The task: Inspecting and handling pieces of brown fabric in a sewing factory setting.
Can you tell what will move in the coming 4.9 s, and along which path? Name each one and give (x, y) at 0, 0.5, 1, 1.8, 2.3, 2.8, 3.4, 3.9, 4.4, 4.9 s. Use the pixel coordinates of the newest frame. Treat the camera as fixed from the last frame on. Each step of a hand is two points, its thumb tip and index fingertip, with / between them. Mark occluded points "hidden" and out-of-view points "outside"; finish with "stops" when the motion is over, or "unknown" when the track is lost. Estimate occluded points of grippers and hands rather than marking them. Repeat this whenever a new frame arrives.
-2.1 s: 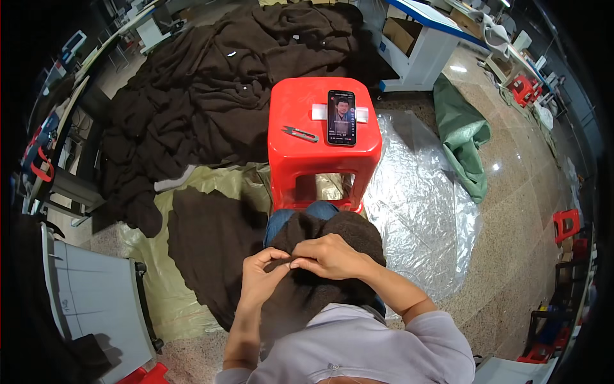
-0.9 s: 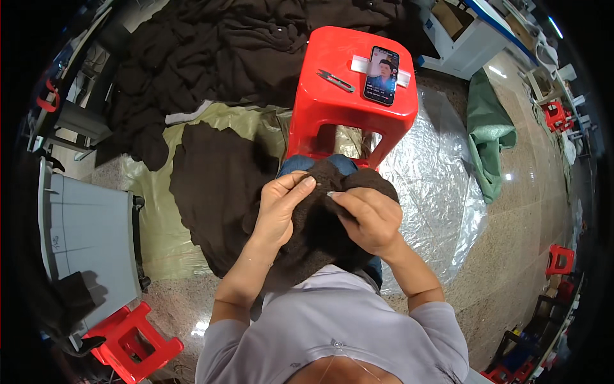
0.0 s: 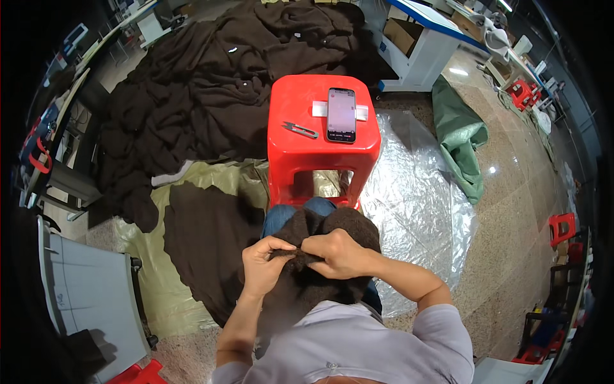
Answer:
brown knit cardigan: (319, 269) (319, 271) (307, 264) (314, 269) (314, 267) (309, 260) (307, 259) (313, 266) stops
left hand: (293, 251)/(291, 247) (295, 256)/(290, 251) (288, 244)/(291, 236) (297, 258)/(291, 253) (286, 256)/(288, 242) (259, 252)/(261, 241) (271, 241)/(272, 237) (295, 253)/(293, 245) (293, 258)/(291, 252) (295, 247)/(298, 234)
right hand: (312, 267)/(311, 254) (311, 265)/(309, 256) (308, 248)/(303, 234) (294, 258)/(297, 248) (292, 256)/(304, 254) (349, 234)/(343, 222) (345, 237)/(341, 227) (307, 257)/(305, 252) (305, 266)/(305, 256) (302, 250)/(307, 241)

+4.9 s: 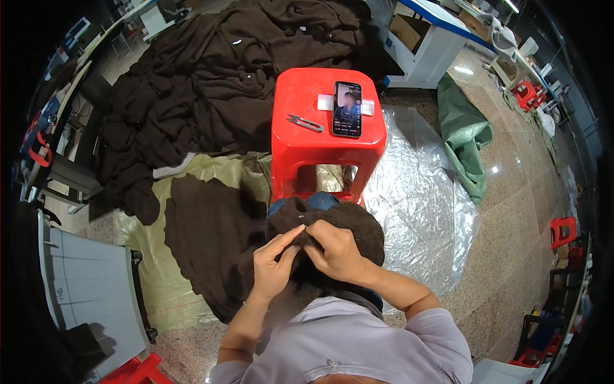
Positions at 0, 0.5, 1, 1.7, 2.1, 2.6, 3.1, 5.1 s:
brown knit cardigan: (312, 261) (304, 254) (321, 253) (319, 261) (312, 250) (317, 261) (315, 258) (208, 6)
left hand: (299, 243)/(302, 230) (250, 249)/(249, 248) (306, 262)/(303, 254) (291, 244)/(296, 236) (251, 240)/(257, 232) (298, 240)/(299, 234) (296, 249)/(291, 243) (190, 261)/(189, 256)
right hand: (306, 246)/(311, 237) (359, 242)/(348, 233) (313, 266)/(316, 253) (307, 260)/(315, 252) (367, 227)/(358, 215) (322, 255)/(316, 246) (314, 254)/(308, 243) outside

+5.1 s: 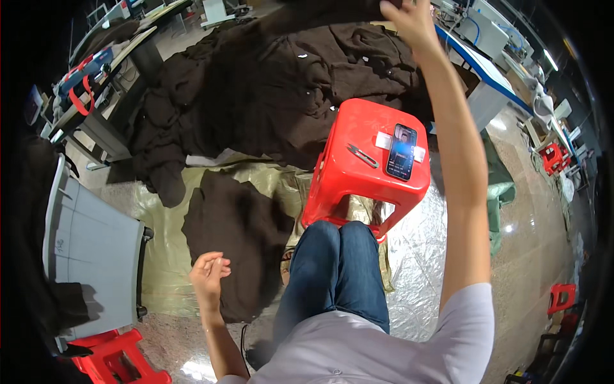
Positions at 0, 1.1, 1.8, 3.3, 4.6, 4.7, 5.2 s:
brown knit cardigan: (238, 240) (224, 253) (245, 254) (342, 274) (330, 285) stops
left hand: (217, 262)/(217, 257) (248, 298)/(238, 302) (268, 279)/(264, 258) (245, 269)/(244, 270) (313, 257)/(323, 258) (312, 258)/(321, 258) (325, 271)/(328, 265)
right hand: (375, 9)/outside (345, 279)/(342, 271) (270, 317)/(285, 309) (440, 277)/(439, 272) (344, 278)/(339, 269) stops

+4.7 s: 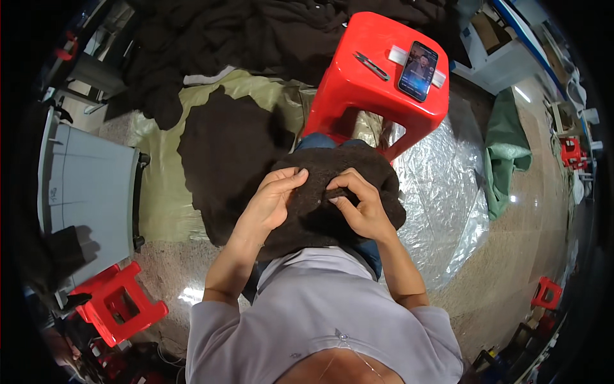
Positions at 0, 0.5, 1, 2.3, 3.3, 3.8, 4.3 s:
brown knit cardigan: (317, 206) (319, 211) (339, 204) (361, 193) (343, 195) stops
left hand: (304, 171)/(315, 173) (318, 189)/(321, 182) (306, 185)/(306, 175) (309, 195)/(313, 186) (310, 199)/(310, 190) (307, 191)/(307, 187) (309, 194)/(314, 180)
right hand: (337, 201)/(333, 189) (338, 202)/(334, 192) (322, 206)/(318, 195) (323, 206)/(328, 201) (317, 208)/(327, 203) (317, 206)/(324, 202) (341, 187)/(345, 179)

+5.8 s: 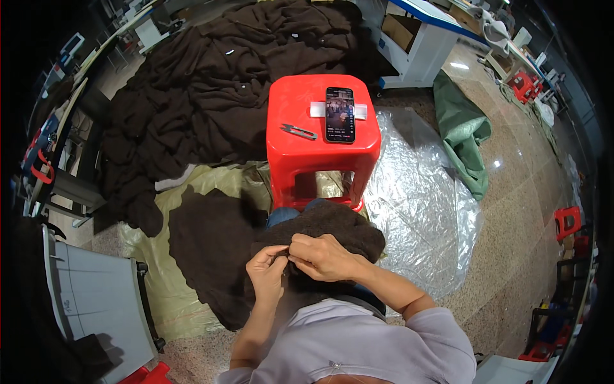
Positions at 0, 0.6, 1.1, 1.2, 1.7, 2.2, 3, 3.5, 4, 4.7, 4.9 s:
brown knit cardigan: (312, 259) (307, 262) (309, 261) (308, 260) (309, 262) (308, 262) (294, 267) (293, 268) (307, 260) stops
left hand: (286, 256)/(285, 247) (261, 257)/(263, 249) (266, 246)/(270, 239) (281, 245)/(283, 238) (291, 253)/(293, 249) (297, 268)/(294, 262) (260, 257)/(261, 252) (247, 256)/(247, 252) (292, 269)/(289, 265) (290, 259)/(288, 256) (293, 263)/(290, 258)
right hand: (293, 260)/(300, 257) (341, 250)/(342, 242) (359, 217)/(358, 212) (338, 243)/(335, 236) (308, 265)/(303, 260) (311, 270)/(309, 263) (335, 242)/(329, 237) (345, 239)/(346, 233) (297, 271)/(301, 259) (296, 254)/(304, 253) (296, 258)/(304, 255)

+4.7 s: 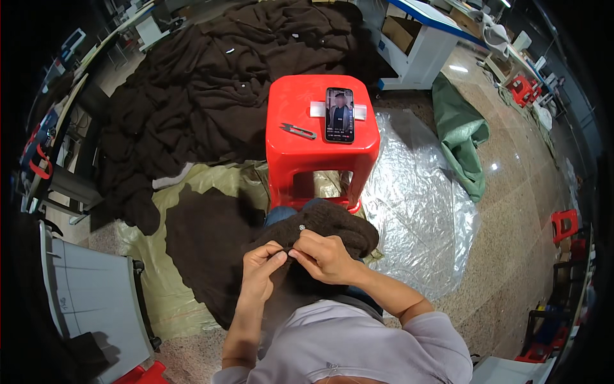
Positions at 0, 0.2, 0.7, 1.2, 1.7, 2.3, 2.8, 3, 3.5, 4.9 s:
brown knit cardigan: (307, 257) (307, 258) (306, 259) (306, 259) (305, 259) (306, 259) (299, 260) (296, 262) (293, 263) (305, 264)
left hand: (288, 258)/(286, 255) (292, 262)/(289, 257) (291, 261)/(289, 255) (290, 263)/(288, 256) (292, 267)/(292, 260) (286, 257)/(286, 247) (269, 251)/(271, 247) (244, 252)/(246, 245) (262, 235)/(269, 233) (291, 259)/(287, 253)
right hand: (294, 253)/(303, 252) (294, 257)/(302, 254) (296, 254)/(303, 252) (291, 263)/(300, 253) (293, 259)/(300, 257) (291, 260)/(297, 258) (299, 264)/(301, 249) (342, 242)/(338, 233) (359, 240)/(331, 223) (309, 265)/(297, 250)

